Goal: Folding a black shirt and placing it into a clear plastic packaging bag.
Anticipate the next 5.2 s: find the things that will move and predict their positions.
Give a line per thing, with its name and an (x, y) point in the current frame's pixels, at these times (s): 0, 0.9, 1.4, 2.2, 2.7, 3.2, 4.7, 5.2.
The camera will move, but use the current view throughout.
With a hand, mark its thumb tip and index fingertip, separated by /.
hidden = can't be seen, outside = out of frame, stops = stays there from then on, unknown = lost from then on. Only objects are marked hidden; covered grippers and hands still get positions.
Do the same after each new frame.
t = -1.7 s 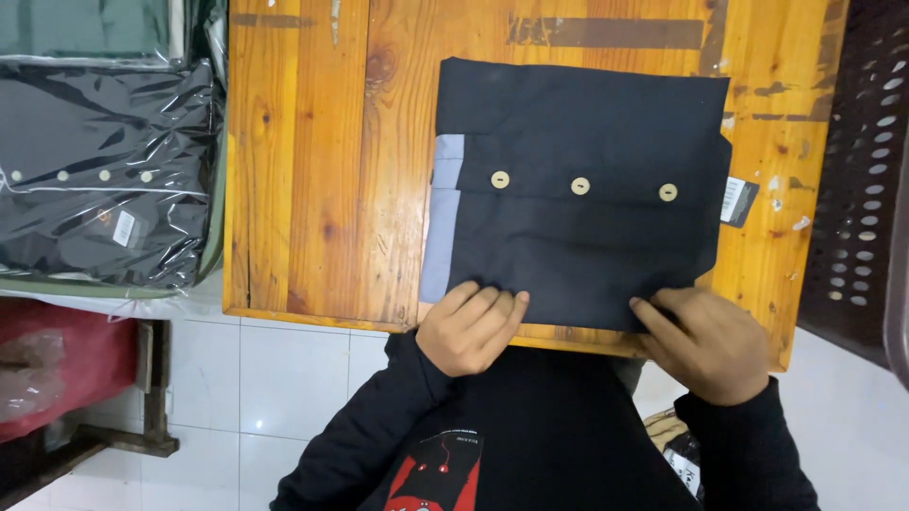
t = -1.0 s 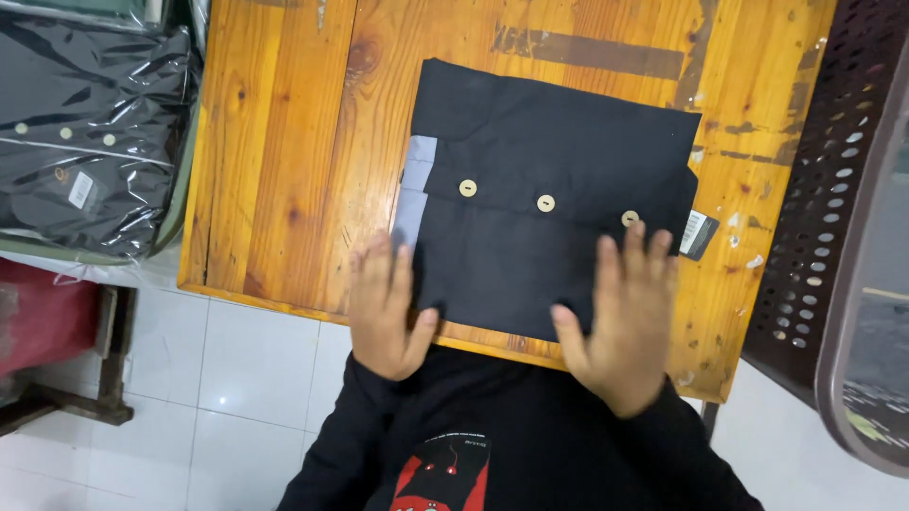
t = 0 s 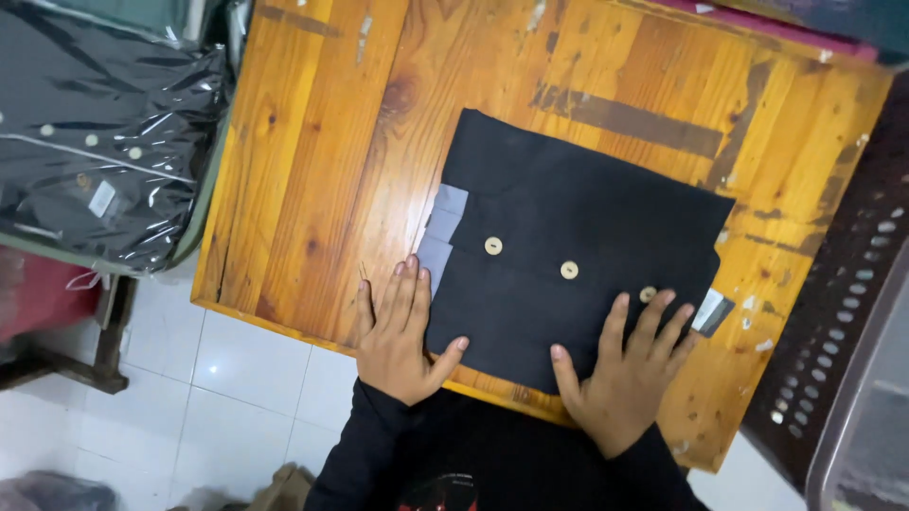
black buttoned shirt: (571, 267) (571, 267) (571, 267) (571, 267) (552, 281) (559, 275) (574, 282) (580, 276)
left hand: (465, 333)/(426, 270) (481, 276)/(479, 202) (486, 278)/(484, 208) (480, 363)/(494, 286) (525, 409)/(549, 370) (640, 390)/(623, 392) (738, 199)/(713, 204) (736, 174)/(701, 183)
right hand: (556, 347)/(624, 295) (594, 326)/(639, 282) (615, 281)/(634, 214) (573, 379)/(609, 310) (610, 422)/(648, 400) (617, 405)/(644, 399) (637, 415)/(642, 407) (640, 411)/(690, 392)

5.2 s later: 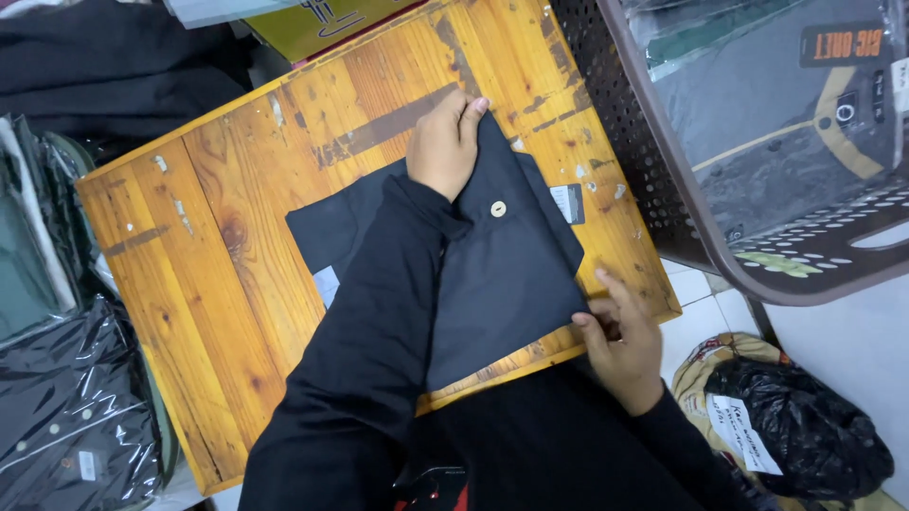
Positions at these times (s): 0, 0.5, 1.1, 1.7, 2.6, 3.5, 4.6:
black buttoned shirt: (452, 253) (456, 254) (440, 263) (454, 262) (459, 266) (471, 263) (488, 252)
left hand: (481, 102)/(474, 124) (500, 115)/(482, 82) (395, 274)/(349, 225) (381, 291)/(319, 260) (356, 321)/(340, 312) (367, 287)/(366, 259) (384, 343)/(325, 302)
right hand: (577, 314)/(600, 270) (578, 325)/(588, 299) (511, 286)/(509, 225) (523, 122)/(521, 125) (448, 331)/(434, 280) (472, 292)/(466, 257) (484, 275)/(482, 216)

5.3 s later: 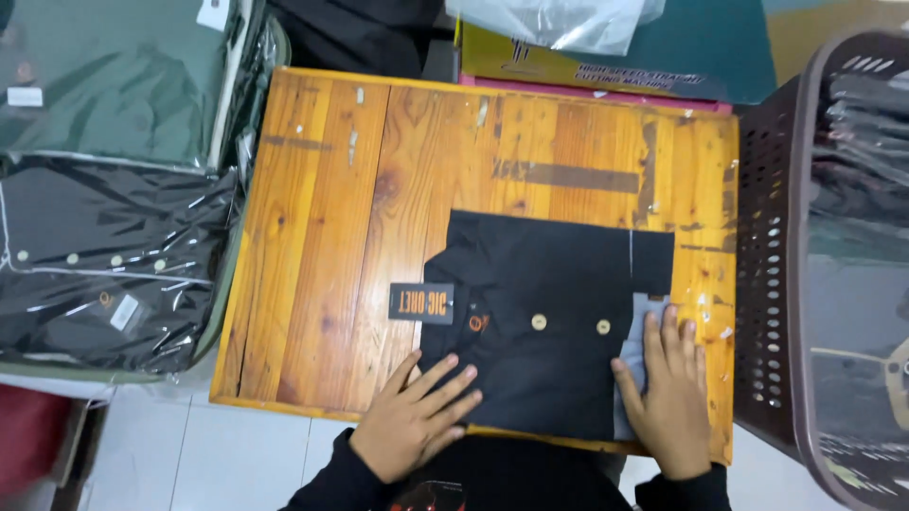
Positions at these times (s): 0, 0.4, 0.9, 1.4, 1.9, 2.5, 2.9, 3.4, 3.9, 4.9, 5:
clear plastic bag: hidden hidden outside outside outside outside (545, 15) (529, 84) (473, 124) (296, 266) (311, 263)
left hand: (466, 428)/(482, 394) (486, 152)/(486, 135) (497, 113)/(503, 98) (491, 110)/(498, 95) (484, 102)/(492, 95) (481, 90)/(417, 38) (512, 149)/(512, 83) (399, 79)/(404, 106) (358, 86)/(342, 46) (39, 132)/outside (37, 111)/outside
right hand: (618, 364)/(650, 314) (616, 209)/(630, 183) (613, 36)/(629, 49) (660, 44)/(652, 53) (640, 14)/(638, 37) (603, 65)/(577, 88) (591, 133)/(599, 171) outside/(650, 29) (622, 32)/(618, 35) (503, 319)/(477, 306) (512, 314)/(491, 309)

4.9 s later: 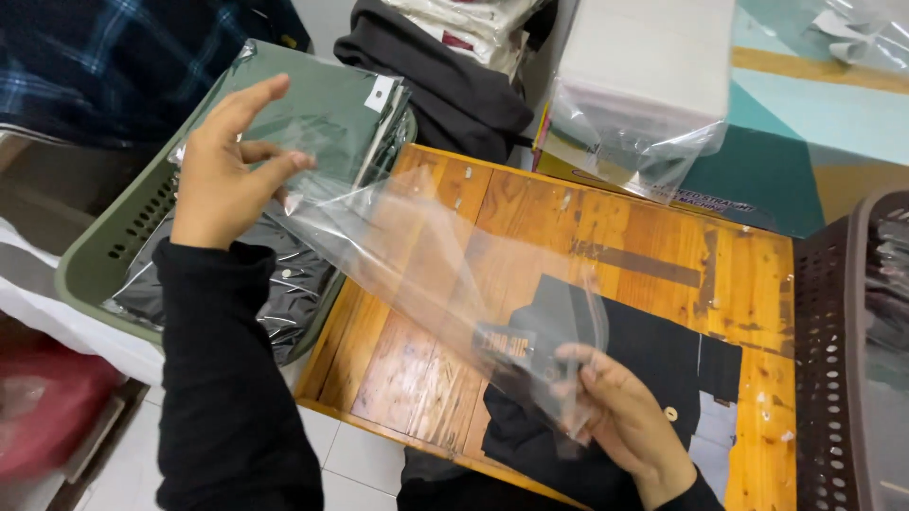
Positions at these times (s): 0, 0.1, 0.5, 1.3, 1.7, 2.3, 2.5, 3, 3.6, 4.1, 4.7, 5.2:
black buttoned shirt: (625, 376) (625, 376) (625, 376) (625, 376) (611, 399) (639, 440) (632, 443) (633, 428) (631, 429) (628, 447) (631, 438) (643, 412)
clear plastic bag: (433, 284) (441, 285) (495, 319) (457, 304) (417, 294) (434, 273) (438, 254) (441, 251) (446, 245) (445, 252) (458, 253) (455, 252)
left hand: (306, 158)/(288, 81) (312, 146)/(276, 83) (398, 254)/(402, 215) (576, 405)/(554, 336) (512, 374)/(507, 324) (500, 339)/(520, 310) (496, 317)/(511, 296) (497, 315)/(510, 296) (511, 326)/(515, 296) (520, 356)/(517, 303) (507, 327)/(517, 301) (530, 332)/(532, 298)
right hand: (583, 367)/(555, 354) (587, 368)/(565, 362) (601, 345)/(587, 339) (580, 360)/(571, 333) (577, 300)/(591, 287) (624, 355)/(631, 353) (611, 359)/(615, 359) (518, 407)/(494, 358) (661, 362)/(658, 351) (609, 369)/(620, 356) (617, 352)/(627, 317) (529, 277)/(528, 264)

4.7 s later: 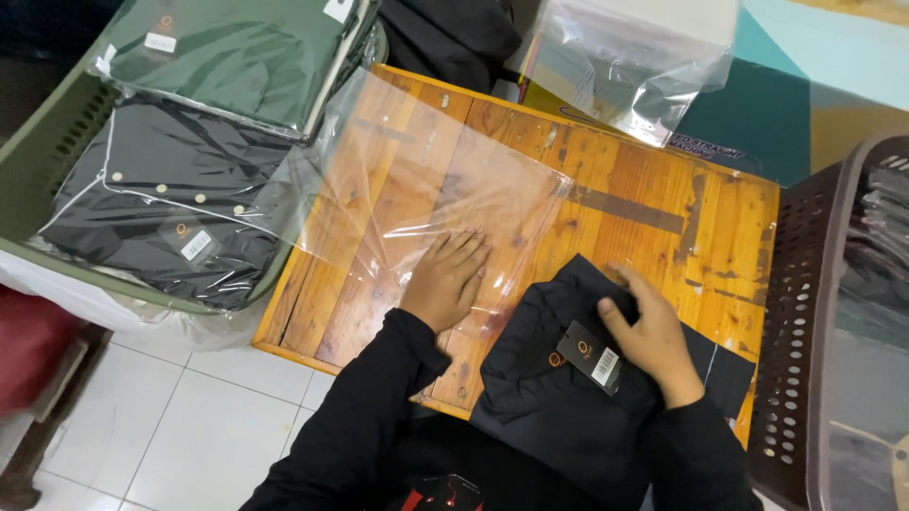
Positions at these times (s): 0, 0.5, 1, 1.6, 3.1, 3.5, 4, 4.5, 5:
black buttoned shirt: (604, 386) (620, 362) (620, 362) (620, 362) (605, 385) (599, 382) (583, 381) (563, 366) (577, 335)
clear plastic bag: (433, 192) (428, 190) (432, 201) (437, 206) (457, 192) (454, 183) (452, 183) (451, 185) (453, 191)
left hand: (483, 272)/(495, 246) (506, 278)/(511, 242) (517, 329)/(507, 281) outside (504, 318)/(503, 268) (483, 282)/(496, 252) (483, 285)/(491, 267) (490, 291)/(492, 265) (488, 303)/(490, 271)
right hand: (596, 299)/(608, 264) (509, 219)/(508, 205) (399, 284)/(544, 240) (447, 316)/(417, 289) (600, 296)/(602, 291) (585, 298)/(590, 285) (567, 293)/(564, 284) (532, 276)/(553, 248) (575, 239)/(619, 209)

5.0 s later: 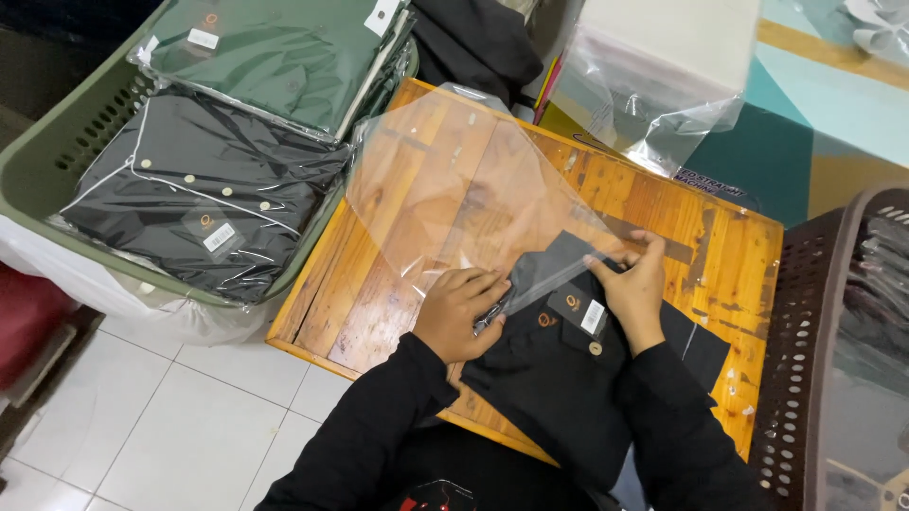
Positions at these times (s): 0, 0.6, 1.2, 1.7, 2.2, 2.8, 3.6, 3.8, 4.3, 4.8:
black buttoned shirt: (591, 355) (597, 343) (608, 336) (602, 330) (591, 323) (574, 324) (587, 325) (576, 305) (559, 351) (557, 352)
clear plastic bag: (476, 206) (479, 205) (479, 210) (479, 205) (480, 203) (475, 203) (557, 191) (602, 185) (614, 224) (608, 225)
left hand: (505, 316)/(509, 286) (488, 319)/(494, 277) (483, 339)/(460, 316) (463, 322)/(459, 315) (463, 328)/(463, 326) (455, 338)/(459, 340) (496, 306)/(489, 312) (497, 238)/(502, 237) (499, 232)/(494, 232) (481, 259)/(482, 257)
right hand: (589, 261)/(633, 236) (603, 258)/(635, 234) (525, 363)/(506, 334) (515, 351)/(507, 322) (480, 346)/(476, 329) (597, 242)/(601, 232) (637, 257)/(641, 254) (652, 286)/(657, 289) (679, 309)/(671, 313) (670, 329)/(670, 330)

